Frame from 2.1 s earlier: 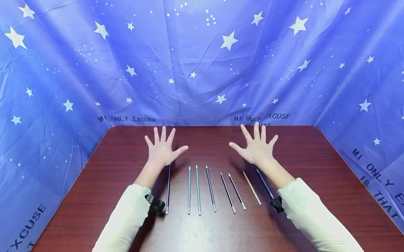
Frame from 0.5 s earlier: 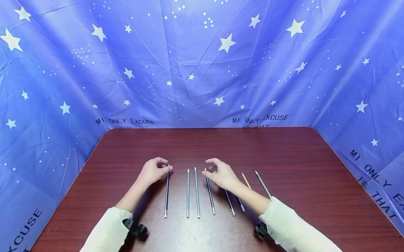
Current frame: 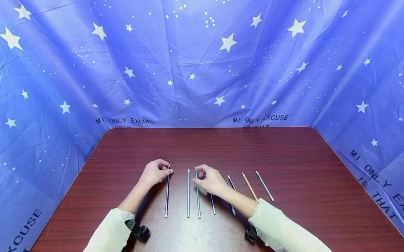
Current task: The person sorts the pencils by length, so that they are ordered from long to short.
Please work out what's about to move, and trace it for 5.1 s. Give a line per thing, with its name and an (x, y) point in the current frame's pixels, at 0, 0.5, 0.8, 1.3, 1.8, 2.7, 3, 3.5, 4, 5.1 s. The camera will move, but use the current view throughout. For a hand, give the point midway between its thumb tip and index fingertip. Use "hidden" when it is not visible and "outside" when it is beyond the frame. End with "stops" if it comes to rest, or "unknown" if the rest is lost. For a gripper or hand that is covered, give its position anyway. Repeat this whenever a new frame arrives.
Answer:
dark blue pencil: (167, 190) (167, 190) (168, 191) (167, 191) (165, 187) (168, 185) (171, 184) (177, 181) (181, 181) (182, 167)
teal pencil: (198, 193) (198, 193) (197, 192) (197, 192) (198, 192) (196, 189) (197, 187) (200, 181) stops
left hand: (172, 170) (172, 170) (173, 171) (173, 172) (172, 169) (174, 164) (176, 163) (181, 160) (185, 159) (184, 147)
right hand: (197, 175) (195, 176) (195, 176) (196, 177) (196, 177) (194, 174) (195, 171) (200, 165) stops

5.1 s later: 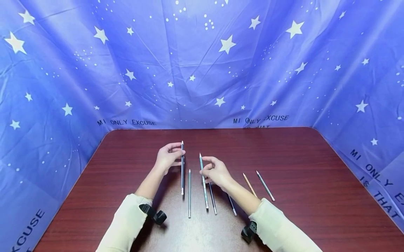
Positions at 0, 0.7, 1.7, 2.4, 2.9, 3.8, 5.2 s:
dark blue pencil: (182, 168) (179, 157) (169, 154) (169, 158) stops
teal pencil: (204, 181) (206, 180) (209, 179) (208, 180) (209, 180) (206, 168) (195, 160)
left hand: (185, 148) (180, 139) (172, 139) (173, 145) stops
right hand: (204, 165) (206, 164) (208, 163) (207, 165) (208, 165) (206, 154) (196, 148)

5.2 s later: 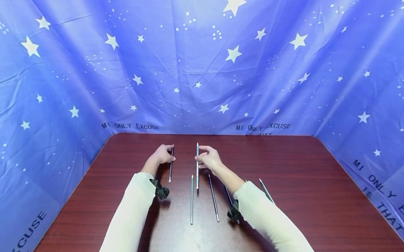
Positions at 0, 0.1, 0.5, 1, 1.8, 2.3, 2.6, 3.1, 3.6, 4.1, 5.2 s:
teal pencil: (198, 166) (196, 165) (191, 164) (187, 162) (181, 160) (179, 162) (179, 162) (177, 161) (177, 160) (177, 161) (183, 162)
right hand: (199, 153) (198, 153) (192, 153) (189, 151) (185, 150) (183, 152) (182, 153) (181, 153) (180, 153) (180, 153) (185, 150)

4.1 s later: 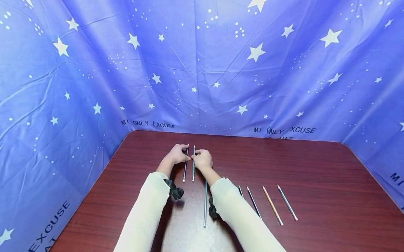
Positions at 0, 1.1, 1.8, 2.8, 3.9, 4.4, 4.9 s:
dark blue pencil: (186, 163) (189, 166) (194, 171) stops
left hand: (192, 152) (192, 152) (191, 147) (199, 149) (203, 155) (206, 163) (210, 173)
right hand: (195, 153) (200, 150) (205, 150) (215, 153) (225, 164) (227, 169) (228, 179)

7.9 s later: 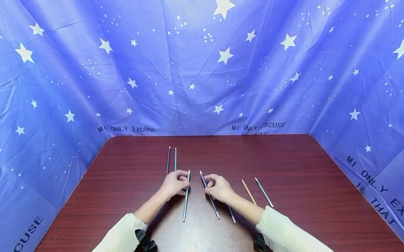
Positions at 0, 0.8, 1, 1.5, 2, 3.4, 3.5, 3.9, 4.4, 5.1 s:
teal pencil: (186, 196) (189, 191) (190, 190) (191, 190) (192, 190) (191, 181) (191, 180) (190, 172) (189, 167) (187, 161)
dark blue pencil: (210, 195) (215, 190) (216, 189) stops
left hand: (191, 181) (193, 175) (193, 174) (194, 173) (195, 173) (194, 165) (194, 164) (193, 157) (192, 153) (190, 148)
right hand: (208, 186) (214, 179) (215, 178) stops

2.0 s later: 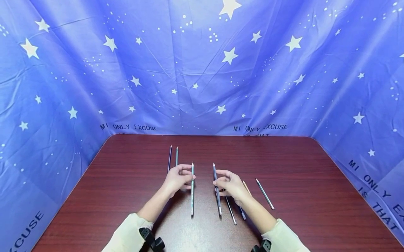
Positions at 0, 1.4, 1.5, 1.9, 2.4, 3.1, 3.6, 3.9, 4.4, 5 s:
teal pencil: (193, 190) (192, 180) (192, 180) (192, 172) (191, 167) (188, 160) (188, 161) (190, 161) stops
left hand: (196, 173) (195, 165) (195, 163) (195, 157) (194, 153) (191, 148) (191, 149) (193, 151) stops

